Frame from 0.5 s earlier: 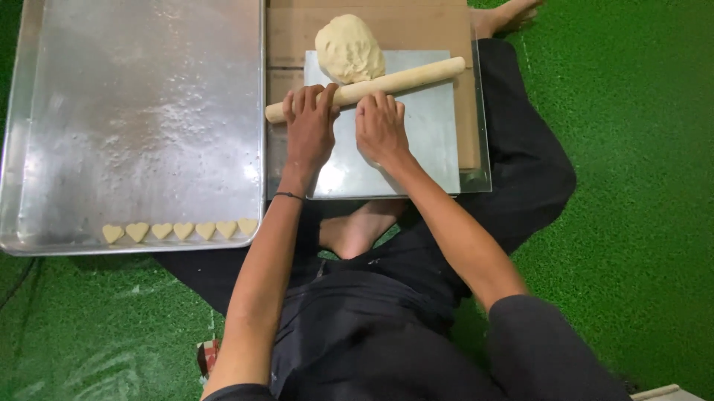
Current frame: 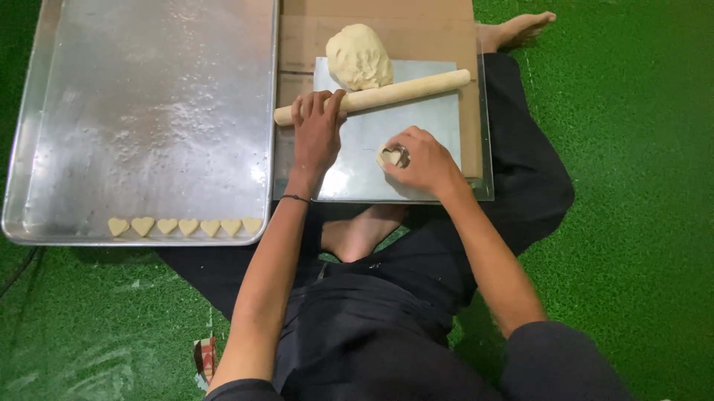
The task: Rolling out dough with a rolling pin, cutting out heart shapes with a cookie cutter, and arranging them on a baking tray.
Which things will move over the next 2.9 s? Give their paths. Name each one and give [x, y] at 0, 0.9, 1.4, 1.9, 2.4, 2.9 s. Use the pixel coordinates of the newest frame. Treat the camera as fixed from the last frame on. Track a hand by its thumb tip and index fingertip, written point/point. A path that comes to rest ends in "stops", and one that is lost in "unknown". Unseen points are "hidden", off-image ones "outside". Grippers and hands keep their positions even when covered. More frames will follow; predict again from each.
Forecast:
metal heart-shaped cookie cutter: [395, 156] [426, 128] stops
ring of dough trimming: [387, 156] [387, 156] [389, 157] [383, 157] [405, 138] hidden
right hand: [383, 166]/[390, 147] [404, 160]/[410, 159] [402, 162]/[408, 159] [385, 154]/[388, 148] [409, 121]/[407, 129] [358, 76]/[351, 61]

